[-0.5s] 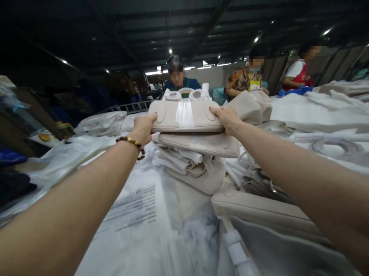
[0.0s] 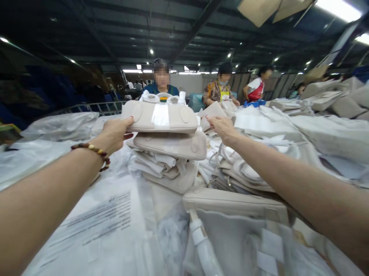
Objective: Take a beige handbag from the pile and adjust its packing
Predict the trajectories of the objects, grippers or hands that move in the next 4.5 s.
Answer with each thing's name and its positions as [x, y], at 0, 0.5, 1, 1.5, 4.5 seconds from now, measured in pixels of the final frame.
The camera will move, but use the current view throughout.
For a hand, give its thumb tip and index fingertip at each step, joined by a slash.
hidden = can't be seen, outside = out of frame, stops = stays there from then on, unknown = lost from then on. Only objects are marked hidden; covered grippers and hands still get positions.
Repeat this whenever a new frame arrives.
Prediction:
beige handbag with wrapped handles: [236, 230] [236, 230] [236, 230] [232, 250] hidden
right hand: [207, 119]/[208, 124] [310, 146]/[308, 139] [299, 244]/[289, 221] [248, 219]/[244, 202] unknown

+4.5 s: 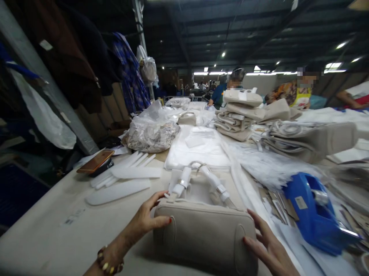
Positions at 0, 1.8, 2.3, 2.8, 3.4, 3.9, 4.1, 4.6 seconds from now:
beige handbag with wrapped handles: [205, 228] hidden [202, 219] [204, 223] [200, 216] stops

